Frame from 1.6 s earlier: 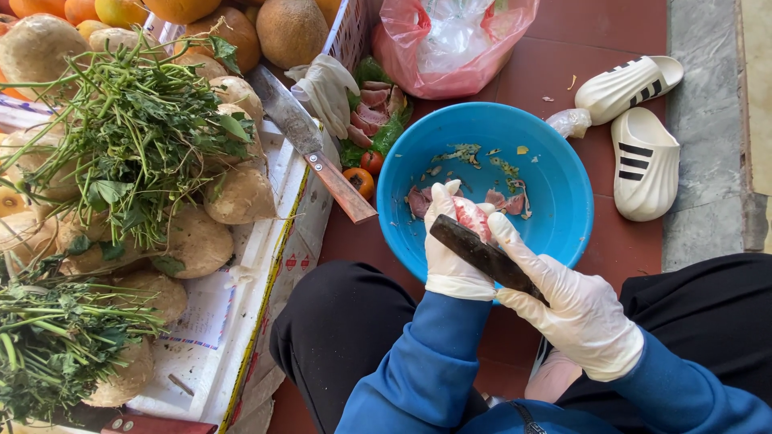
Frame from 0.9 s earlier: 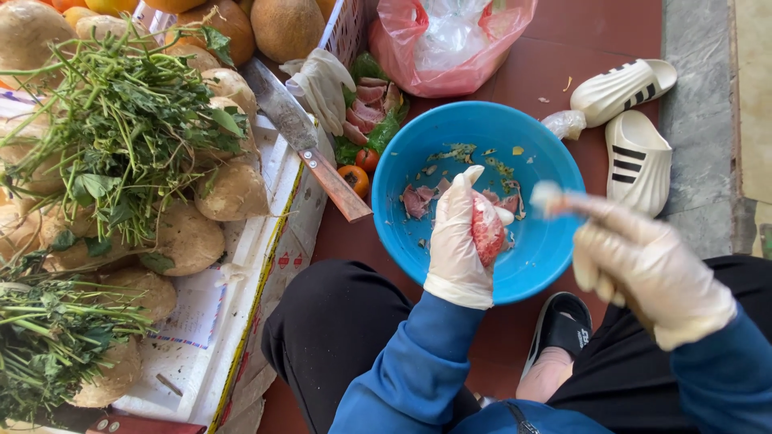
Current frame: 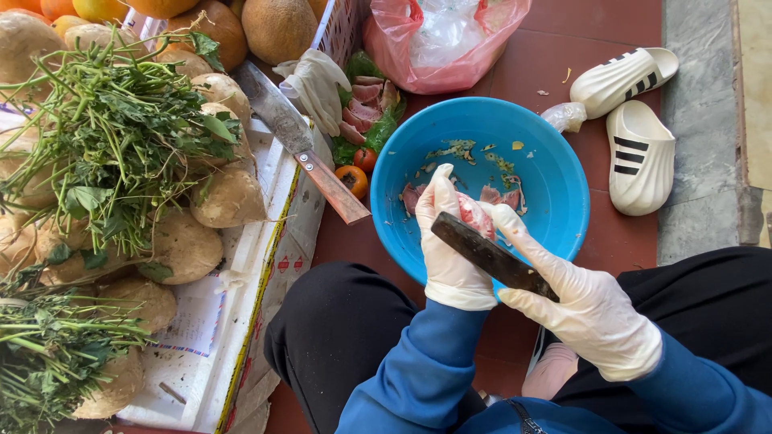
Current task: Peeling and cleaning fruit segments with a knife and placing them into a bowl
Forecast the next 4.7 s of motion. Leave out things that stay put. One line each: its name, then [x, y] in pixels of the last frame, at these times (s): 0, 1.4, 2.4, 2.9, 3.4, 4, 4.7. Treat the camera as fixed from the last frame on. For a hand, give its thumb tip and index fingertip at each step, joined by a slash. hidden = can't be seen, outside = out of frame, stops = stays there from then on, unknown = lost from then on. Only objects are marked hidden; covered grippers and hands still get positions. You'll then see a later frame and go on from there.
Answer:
dark-bladed knife with wooden handle: [507, 266] [514, 281] [552, 258] [606, 247] [520, 283] [507, 277] [515, 276]
peeled pink pomelo segment: [474, 217] [478, 221] [511, 248] [491, 241] [478, 221] [486, 217] [494, 228]
left hand: [437, 189]/[446, 169] [438, 192]/[450, 163] [489, 194]/[502, 170] [470, 194]/[499, 165] [438, 191]/[451, 151] [448, 201]/[445, 158] [470, 213]/[457, 167]
right hand: [509, 305]/[507, 226] [515, 318]/[522, 231] [553, 273]/[524, 223] [591, 233]/[556, 210] [513, 311]/[523, 213] [498, 309]/[502, 220] [508, 312]/[504, 227]

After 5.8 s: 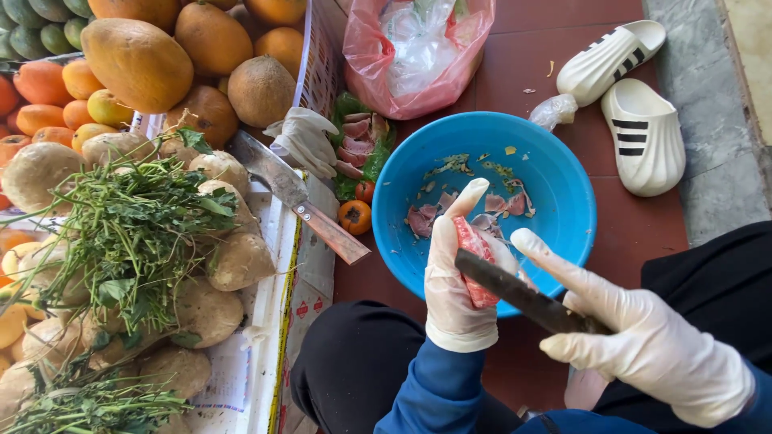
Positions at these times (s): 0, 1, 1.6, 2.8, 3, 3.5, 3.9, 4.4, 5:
dark-bladed knife with wooden handle: [543, 310] [524, 299] [539, 298] [541, 304] [542, 310] [536, 300] [610, 288] [548, 290] [617, 232]
peeled pink pomelo segment: [475, 259] [494, 272] [496, 296] [513, 293] [505, 291] [511, 298] [506, 282] [514, 281] [498, 277]
left hand: [461, 224]/[482, 185] [495, 251]/[503, 212] [505, 255]/[508, 217] [501, 250]/[534, 230] [499, 248]/[532, 230] [499, 250]/[531, 233] [485, 237]/[517, 220] [485, 242]/[515, 225] [469, 236]/[501, 213]
right hand: [549, 357]/[526, 249] [529, 336]/[506, 247] [554, 336]/[514, 272] [538, 329]/[513, 245] [546, 340]/[515, 253] [534, 332]/[508, 260] [590, 283]/[547, 233] [541, 311]/[512, 243] [603, 217]/[582, 168]

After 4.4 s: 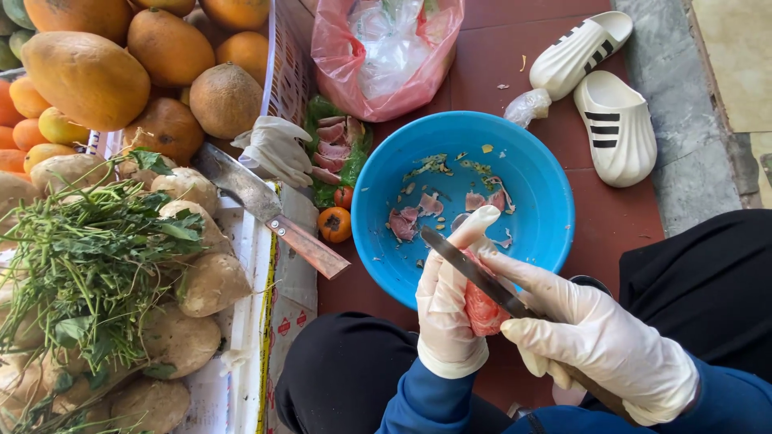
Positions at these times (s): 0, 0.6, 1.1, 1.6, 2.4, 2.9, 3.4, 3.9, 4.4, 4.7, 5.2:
dark-bladed knife with wooden handle: [516, 307] [581, 246] [497, 295] [484, 269] hidden hidden hidden hidden hidden hidden hidden
peeled pink pomelo segment: [484, 299] [467, 296] [439, 285] [432, 275] outside outside outside outside outside outside outside
left hand: [453, 260]/[483, 240] [437, 255]/[468, 229] [405, 239]/[423, 219] [395, 247]/[416, 217] unknown
right hand: [511, 328]/[482, 257] [569, 228]/[548, 178] [477, 258]/[492, 265] [507, 220]/[491, 200] outside outside outside outside outside outside outside

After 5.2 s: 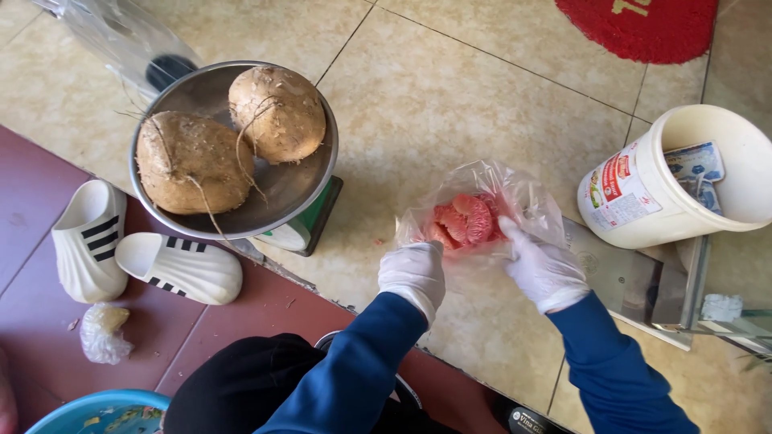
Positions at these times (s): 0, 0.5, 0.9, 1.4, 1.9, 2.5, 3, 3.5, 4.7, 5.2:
dark-bladed knife with wooden handle: hidden hidden hidden hidden hidden outside outside hidden [52, 347] [41, 378]
clear plastic bag of pomelo flesh: [473, 219] [465, 227] [485, 226] [471, 225] [384, 308] hidden hidden hidden hidden hidden
left hand: [431, 263]/[430, 258] [445, 274]/[438, 276] [429, 247]/[430, 241] [415, 252]/[423, 232] [252, 314]/[194, 257] outside outside outside outside outside
right hand: [501, 259]/[501, 225] [507, 222]/[528, 145] [568, 186]/[577, 127] [523, 193]/[497, 154] [456, 272]/[404, 227] outside outside outside [116, 369]/[42, 339] unknown

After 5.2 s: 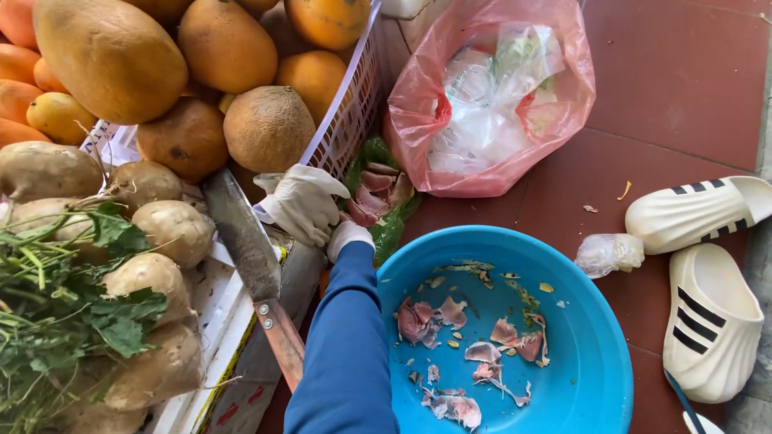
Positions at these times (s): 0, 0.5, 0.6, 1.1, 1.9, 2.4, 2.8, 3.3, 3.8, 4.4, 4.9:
dark-bladed knife with wooden handle: [663, 429] outside outside outside outside outside outside outside outside outside outside
pomelo segment with pale membrane: hidden [377, 211] [403, 234] outside outside outside outside outside outside outside outside
left hand: [361, 241]/[355, 234] [380, 220]/[370, 220] [379, 247]/[375, 238] outside [388, 413]/[416, 375] [393, 414]/[425, 386] [396, 408]/[436, 390] [420, 416]/[447, 399] [404, 421]/[433, 403] outside outside

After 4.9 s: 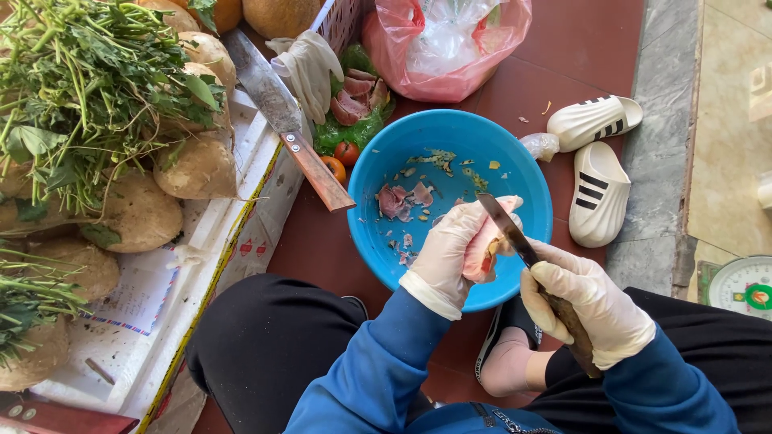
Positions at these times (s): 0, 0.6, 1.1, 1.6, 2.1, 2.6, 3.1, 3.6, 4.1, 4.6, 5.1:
dark-bladed knife with wooden handle: [531, 259] [521, 262] [509, 253] [554, 248] [567, 253] [475, 239] [498, 282] stops
pomelo segment with pale membrane: [485, 246] [473, 242] [479, 250] [490, 253] [490, 268] [513, 326] [465, 254] [470, 249] [487, 241] [473, 243] [460, 225]
left hand: [478, 206]/[500, 202] [467, 202]/[493, 191] [479, 211]/[499, 198] [487, 218]/[516, 203] [508, 243]/[518, 241] [533, 305]/[544, 305] [461, 212]/[480, 208] [460, 205]/[470, 206] [487, 224]/[487, 205] [461, 210]/[470, 193] [458, 201]/[440, 174]
right hand: [541, 269]/[512, 237] [530, 296]/[518, 234] [504, 293]/[512, 228] [549, 251]/[521, 219] [576, 266]/[545, 233] [484, 250]/[493, 234] [506, 224]/[507, 219] [490, 252]/[482, 238] [493, 244]/[491, 247] [487, 248]/[488, 256] [465, 247]/[464, 255]

